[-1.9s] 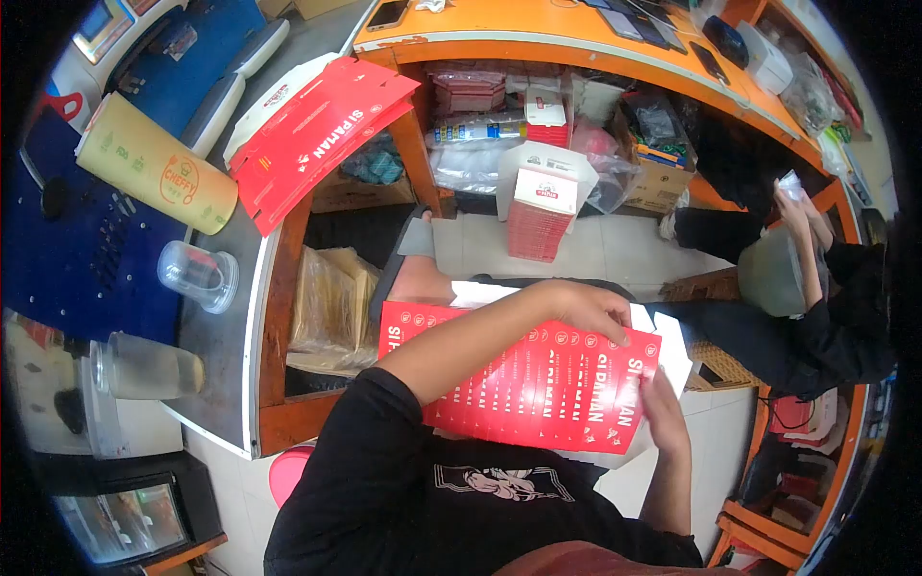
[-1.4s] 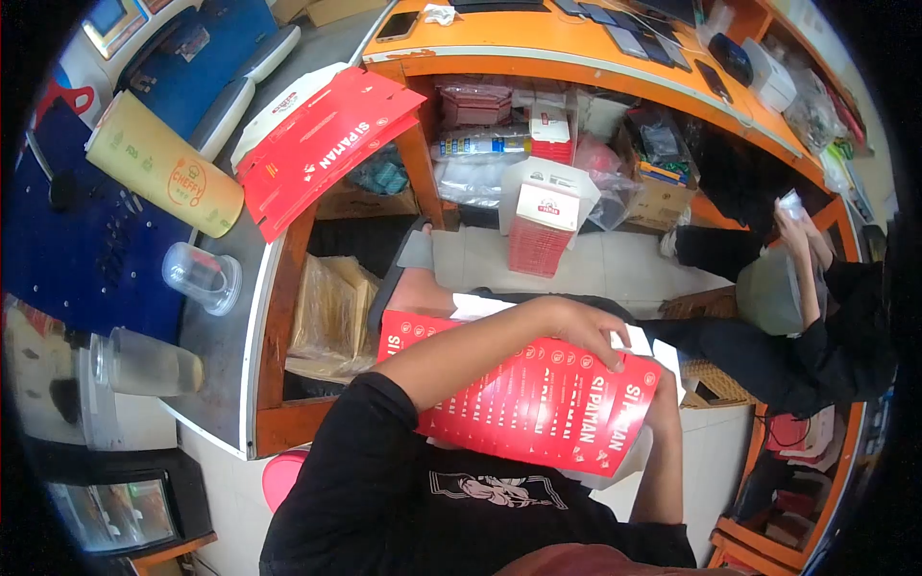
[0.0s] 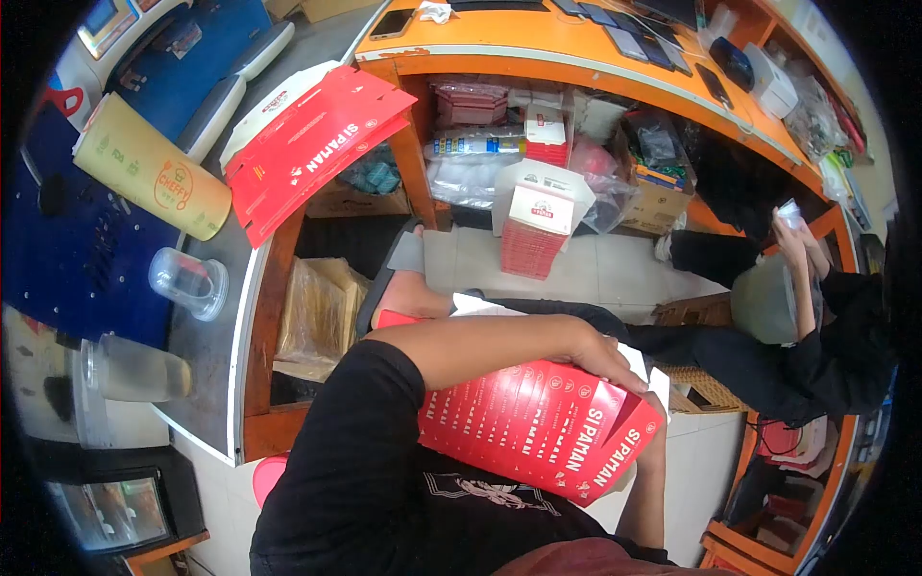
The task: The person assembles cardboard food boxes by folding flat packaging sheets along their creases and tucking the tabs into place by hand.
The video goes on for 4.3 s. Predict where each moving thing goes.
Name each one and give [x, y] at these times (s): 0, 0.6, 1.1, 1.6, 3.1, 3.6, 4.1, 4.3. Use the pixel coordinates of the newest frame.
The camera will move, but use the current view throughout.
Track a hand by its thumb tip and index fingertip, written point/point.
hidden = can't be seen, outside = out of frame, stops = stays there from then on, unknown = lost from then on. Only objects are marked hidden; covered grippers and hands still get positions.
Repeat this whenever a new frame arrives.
stack of nested red food boxes: [501, 410] [504, 409] [506, 407] [502, 404] [490, 407] [491, 400] stops
red and white folded food box: [628, 444] [617, 430] [615, 432] [612, 430] [589, 436] [594, 426] [592, 414] [594, 416]
left hand: [644, 388]/[616, 390] [636, 377]/[607, 368] [612, 394]/[602, 376] [609, 391]/[610, 376] [624, 395]/[589, 388] [614, 368]/[592, 341] [500, 363]/[476, 336] [501, 362]/[472, 342]
right hand: [617, 415]/[628, 394] [611, 381]/[609, 364] [625, 387]/[625, 377] [621, 385]/[628, 376] [638, 382]/[606, 352] [638, 375]/[610, 349] [579, 371]/[588, 347] [590, 362]/[590, 351]

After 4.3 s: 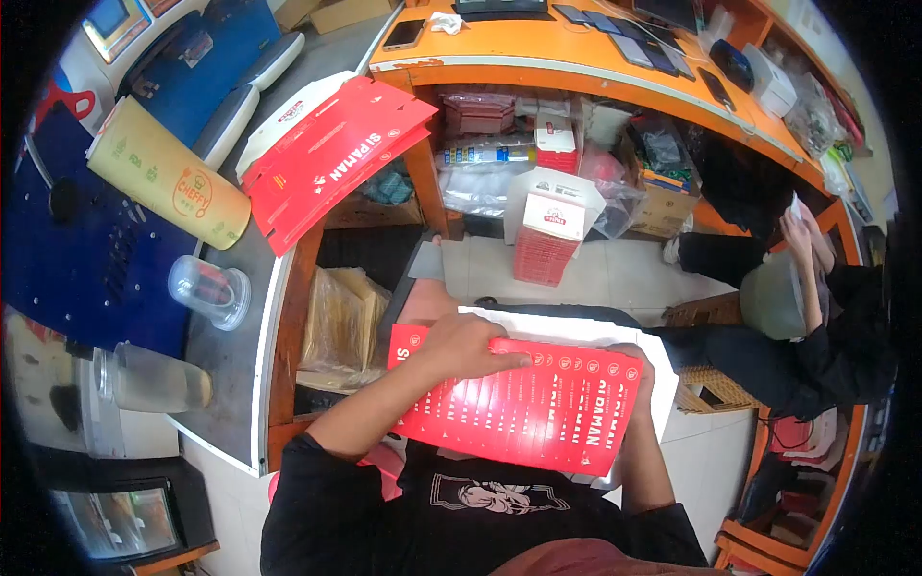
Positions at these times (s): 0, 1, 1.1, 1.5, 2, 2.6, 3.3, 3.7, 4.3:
stack of nested red food boxes: [514, 402] [507, 395] [508, 395] [511, 395] [512, 396] [517, 398] [514, 398] [514, 400] [499, 456]
red and white cardboard box sheet: [334, 154] [334, 154] [334, 154] [333, 143] [333, 140] [324, 122] [308, 94] [220, 60] [544, 286]
left hand: [527, 364]/[496, 346] [413, 281]/[407, 274] [370, 230]/[366, 229] [334, 179]/[323, 171] [331, 175]/[325, 171] [306, 151]/[310, 150] [273, 133]/[263, 143] [215, 129]/[210, 148] [457, 312]/[441, 318]
right hand: [610, 361]/[610, 352] [609, 380]/[627, 342] [604, 380]/[621, 344] [601, 385]/[615, 354] [599, 386]/[613, 356] [599, 392]/[612, 358] [599, 390]/[609, 358] [614, 380]/[619, 350] [632, 378]/[651, 353]

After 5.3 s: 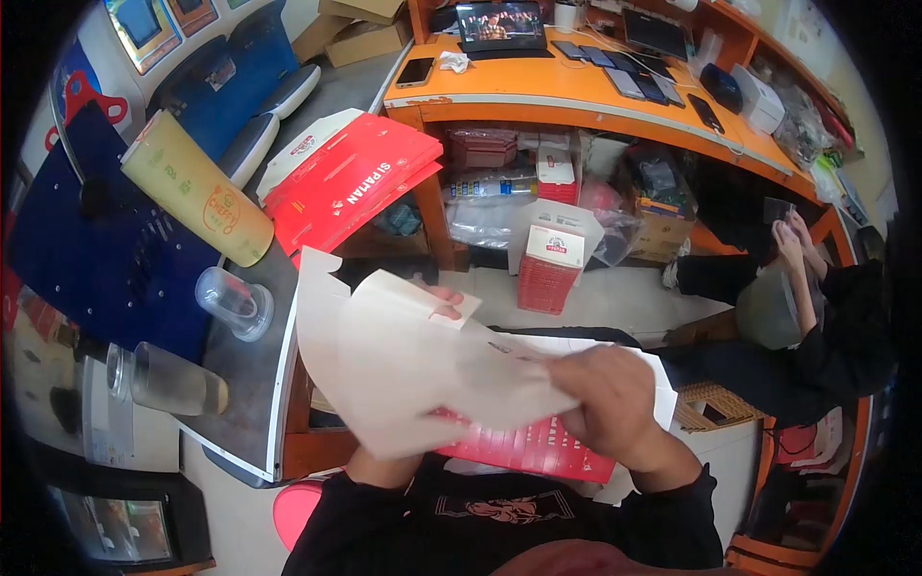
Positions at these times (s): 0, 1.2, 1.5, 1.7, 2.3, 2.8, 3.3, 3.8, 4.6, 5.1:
red and white cardboard box sheet: [425, 367] [399, 326] [439, 247] [404, 276] [299, 386] [432, 374] [535, 393] [570, 386] [570, 369] [539, 385]
left hand: [352, 335]/[418, 285] [348, 337]/[385, 277] [382, 344]/[407, 288] [367, 373]/[392, 318] [257, 376]/[257, 318] [250, 424]/[325, 329] [501, 459]/[489, 441] [465, 426]/[491, 376] [601, 473]/[615, 458] [578, 455]/[592, 437]
right hand: [560, 391]/[552, 357] [498, 384]/[527, 347] [517, 332]/[592, 211] [478, 361]/[508, 224] [452, 383]/[364, 361] [516, 363]/[470, 336] [580, 364]/[689, 221] [670, 292]/[659, 234] [649, 441]/[668, 420] [616, 447]/[594, 436]

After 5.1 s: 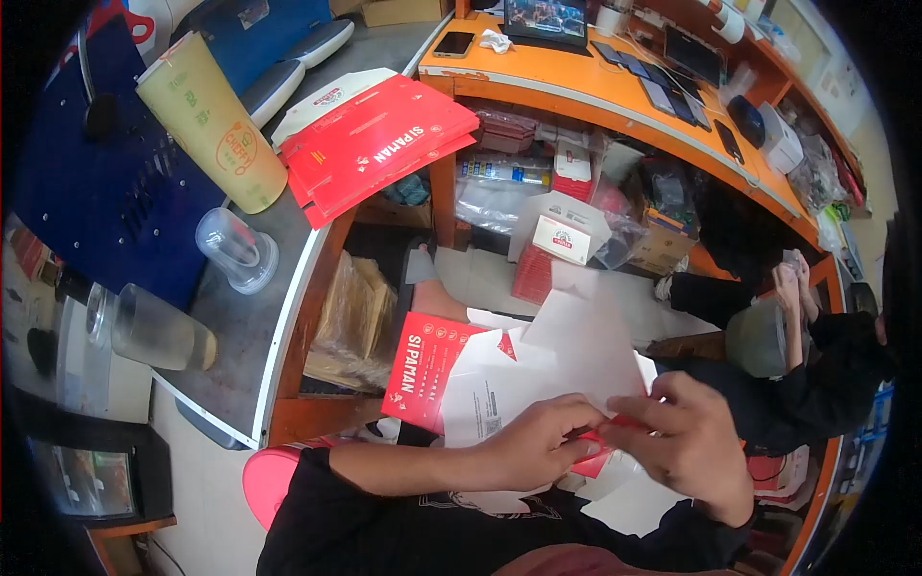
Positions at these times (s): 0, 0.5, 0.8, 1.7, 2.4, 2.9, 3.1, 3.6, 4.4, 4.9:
red and white cardboard box sheet: [562, 374] [607, 339] [641, 348] [647, 353] [638, 254] [626, 303] [644, 366] [648, 408] [613, 340] [623, 325]
left hand: [589, 447]/[604, 431] [624, 424]/[637, 411] [614, 451]/[625, 439] [640, 398]/[671, 359] [694, 297]/[702, 294] [615, 392]/[630, 372] [618, 446]/[637, 430] [656, 407]/[667, 406] [582, 424]/[601, 394] [596, 448]/[597, 433]
right hand: [631, 442]/[615, 430] [662, 429]/[661, 409] [638, 466]/[687, 416] [666, 367]/[765, 299] [643, 382]/[664, 365] [610, 440]/[661, 420] [636, 424]/[691, 365] [685, 408]/[692, 324] [655, 328]/[643, 319] [634, 399]/[646, 359]

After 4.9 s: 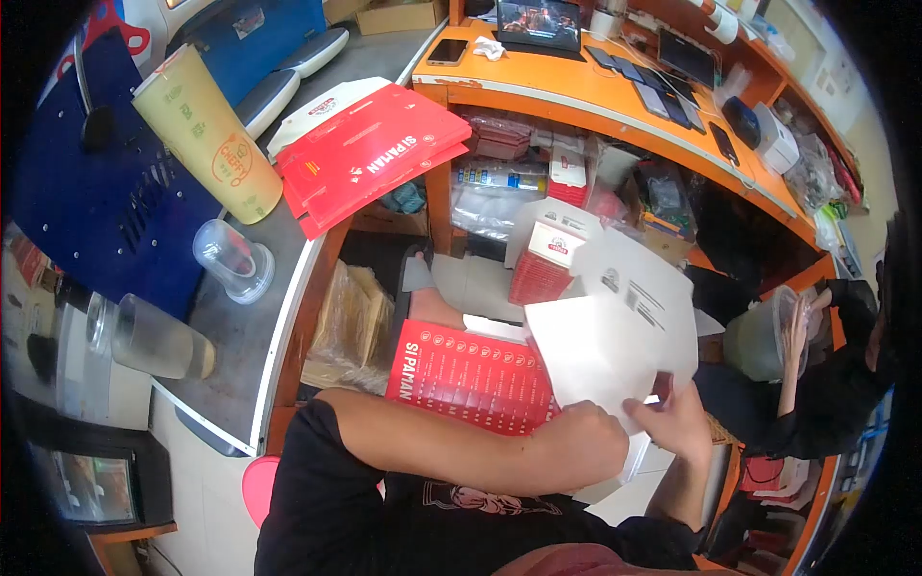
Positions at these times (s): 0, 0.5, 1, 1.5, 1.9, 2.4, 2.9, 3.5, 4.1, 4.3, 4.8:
red and white cardboard box sheet: [617, 331] [608, 335] [576, 357] [575, 343] [566, 346] [549, 350] [548, 335] [551, 335] [552, 338] [586, 374] [606, 398]
left hand: [590, 454]/[591, 439] [582, 394]/[586, 388] [553, 428]/[559, 421] [562, 417]/[568, 408] [563, 428]/[570, 401] [550, 341]/[555, 314] [532, 297]/[561, 282] [559, 344]/[565, 310] [598, 371]/[599, 331] [599, 406]/[618, 371] [597, 377]/[618, 373]
right hand: [628, 405]/[640, 365] [652, 404]/[662, 387] [606, 421]/[608, 391] [604, 392]/[620, 364] [613, 420]/[602, 399] [562, 441]/[576, 407] [601, 434]/[609, 432] [593, 413]/[605, 424] [587, 425]/[604, 420] [596, 450]/[612, 423] [584, 446]/[639, 393]

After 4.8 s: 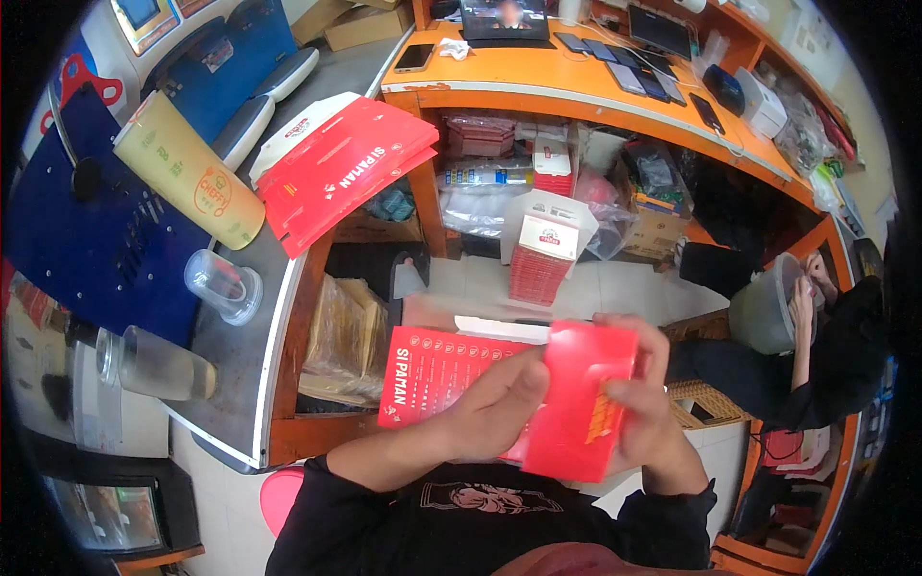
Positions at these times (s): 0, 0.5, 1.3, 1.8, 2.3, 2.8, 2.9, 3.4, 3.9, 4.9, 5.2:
stack of nested red food boxes: [461, 377] [461, 377] [461, 377] [461, 377] [461, 377] [461, 377] [461, 377] [506, 410] [521, 408] [496, 402] [489, 408]
red and white cardboard box sheet: [573, 392] [574, 378] [561, 344] [543, 335] [543, 346] [566, 348] [604, 357] [630, 413] [650, 414] [614, 421] [611, 419]
left hand: [556, 371]/[587, 365] [501, 323]/[507, 315] [510, 429]/[487, 291] [505, 403]/[463, 284] [504, 412]/[447, 280] [522, 354]/[534, 261] [559, 287]/[583, 266] [586, 377]/[596, 363] [605, 374]/[622, 359] [599, 373]/[601, 369] [613, 358]/[602, 363]
right hand: [562, 442]/[605, 385] [621, 401]/[667, 332] [630, 360]/[618, 318] [584, 410]/[602, 319] [585, 417]/[602, 318] [604, 452]/[637, 394] [605, 446]/[611, 421] [606, 475]/[604, 466] [632, 476]/[639, 460] [627, 461]/[623, 426] [601, 390]/[606, 362]

